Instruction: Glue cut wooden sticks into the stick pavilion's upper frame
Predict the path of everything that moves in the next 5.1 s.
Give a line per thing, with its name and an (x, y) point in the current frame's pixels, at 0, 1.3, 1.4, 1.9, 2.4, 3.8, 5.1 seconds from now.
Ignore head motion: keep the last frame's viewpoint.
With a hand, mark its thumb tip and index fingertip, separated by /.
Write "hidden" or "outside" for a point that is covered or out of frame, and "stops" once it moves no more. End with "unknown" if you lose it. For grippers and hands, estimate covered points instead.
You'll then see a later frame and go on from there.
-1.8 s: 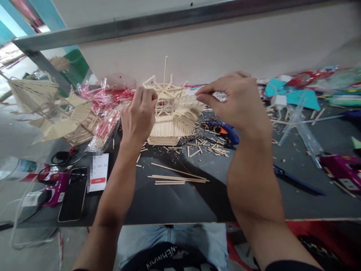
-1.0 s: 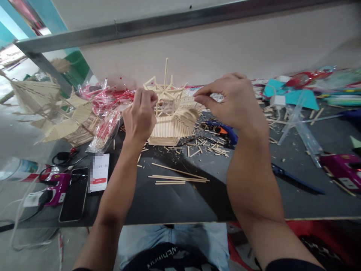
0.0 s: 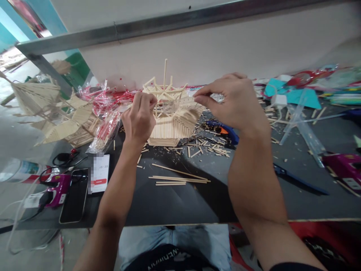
clear plastic ruler: (175, 102) (168, 102) stops
left hand: (149, 102)/(154, 105) (128, 112)/(126, 111) (136, 111)/(134, 111) (156, 106)/(157, 114) (156, 105)/(156, 110) (157, 105)/(156, 111) (158, 103)/(156, 108)
right hand: (196, 98)/(193, 101) (189, 97)/(188, 99) (187, 98)/(187, 100) (185, 99)/(186, 100) (185, 96)/(184, 98) stops

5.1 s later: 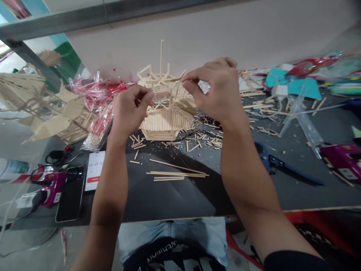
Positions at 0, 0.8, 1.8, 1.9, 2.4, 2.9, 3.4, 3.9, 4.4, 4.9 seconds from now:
clear plastic ruler: (167, 93) (174, 96) (129, 157) (127, 158) (178, 176) (175, 182) (176, 175) stops
long wooden stick: (178, 167) (178, 167) (177, 164) (177, 164) (180, 165) (178, 175) (180, 172) (181, 167) stops
left hand: (153, 95)/(152, 100) (155, 102)/(154, 107) (121, 137)/(124, 141) (119, 137)/(123, 141) (152, 151)/(153, 148) (161, 152)/(160, 153) (167, 147)/(166, 145) (163, 147)/(162, 151) stops
right hand: (182, 83)/(180, 87) (192, 90)/(189, 94) (171, 162)/(172, 164) (171, 162)/(173, 163) (169, 159)/(170, 154) (165, 164)/(170, 162) (171, 160)/(175, 163) (172, 158)/(171, 158) stops

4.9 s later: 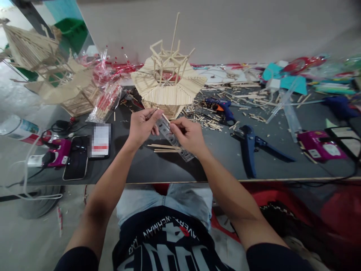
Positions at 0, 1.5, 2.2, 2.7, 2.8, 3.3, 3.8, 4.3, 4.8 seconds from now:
clear plastic ruler: (175, 137) (161, 126) (174, 125) (170, 122) (169, 121) (166, 122) (166, 131) (168, 136) (172, 139)
long wooden stick: (179, 134) (170, 124) (172, 125) (171, 125) (171, 124) (172, 124) (169, 122) (173, 125) (172, 124)
left hand: (165, 110)/(163, 119) (156, 107)/(157, 111) (156, 106)/(159, 110) (157, 107)/(158, 111) (156, 107)/(157, 111) (157, 109)/(158, 113) (158, 125)/(159, 115) (158, 127)/(161, 126) (164, 127)/(166, 123)
right hand: (171, 126)/(169, 129) (166, 123)/(162, 122) (167, 123)/(163, 122) (166, 124)/(162, 122) (166, 123)/(162, 122) (169, 122)/(164, 122) (169, 126)/(165, 127) (167, 129)/(163, 130) (171, 127)/(166, 129)

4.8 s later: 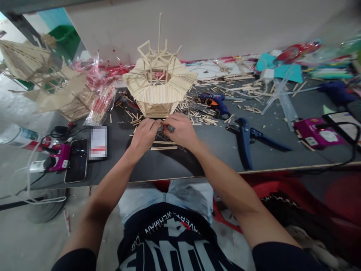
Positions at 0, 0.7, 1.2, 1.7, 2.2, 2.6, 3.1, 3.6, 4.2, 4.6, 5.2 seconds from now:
long wooden stick: (166, 123) (171, 119) (185, 113) (183, 110) (179, 111) (182, 111) (183, 113) (183, 114) (183, 114) (183, 114) (185, 111)
blue-handled cutter: (251, 137) (251, 137) (257, 137) (262, 138) (176, 141) (173, 133) stops
right hand: (165, 126)/(161, 128) (166, 123)/(164, 120) unknown

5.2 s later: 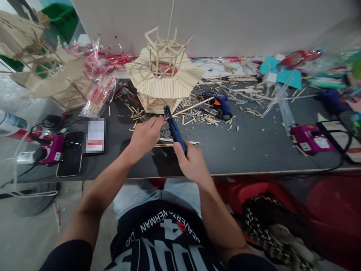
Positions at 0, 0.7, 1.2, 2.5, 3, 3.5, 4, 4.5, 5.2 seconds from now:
short cut wooden stick: hidden hidden (160, 117) (165, 60) (151, 67) (158, 64) (163, 63) (165, 65) (166, 67)
blue-handled cutter: (175, 131) (173, 130) (175, 141) (222, 131) stops
blue hot glue gun with orange trigger: (220, 104) (220, 104) (220, 104) (217, 101) (218, 98) (258, 22) (220, 30) (209, 40) (209, 41)
left hand: (165, 122)/(162, 124) (163, 122)/(162, 122) (158, 120)/(158, 119) (159, 67)/(163, 66) (151, 69)/(150, 65) (159, 72)/(157, 70) (164, 69)/(162, 72) (165, 71)/(164, 73) (166, 72)/(165, 74)
right hand: (174, 143)/(176, 153) (173, 142)/(176, 152) (176, 152)/(179, 157) (224, 103)/(233, 103) (220, 107)/(219, 107) (229, 46)/(247, 30) (210, 48)/(216, 35) (206, 53)/(209, 40) (204, 54)/(208, 37)

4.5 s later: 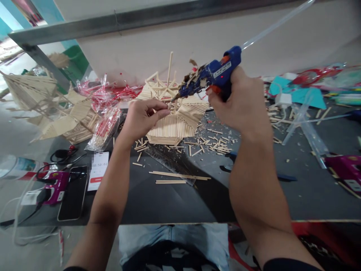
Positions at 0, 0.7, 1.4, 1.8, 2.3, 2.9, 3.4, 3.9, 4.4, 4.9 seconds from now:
short cut wooden stick: (169, 107) (170, 108) (160, 98) (158, 96) (159, 97) (160, 97) (160, 97) (158, 96) (170, 108) (181, 97)
blue hot glue gun with orange trigger: (213, 77) (213, 78) (215, 77) (209, 78) (212, 77) (213, 76) (238, 64) (230, 126) hidden hidden
left hand: (169, 113)/(169, 113) (170, 113)/(169, 114) (157, 87)/(156, 98) (158, 88)/(154, 98) (157, 86)/(155, 98) (157, 87)/(157, 97) (157, 87)/(154, 94) (160, 99)/(155, 101) (174, 108)/(168, 111) (162, 105)/(160, 104)
right hand: (212, 93)/(214, 79) (209, 94)/(212, 77) (203, 93)/(211, 77) (202, 93)/(204, 81) (201, 94)/(206, 74) (203, 94)/(207, 72) (221, 88)/(230, 81) (218, 129)/(235, 130) (169, 115)/(179, 109) (176, 104)/(186, 96)

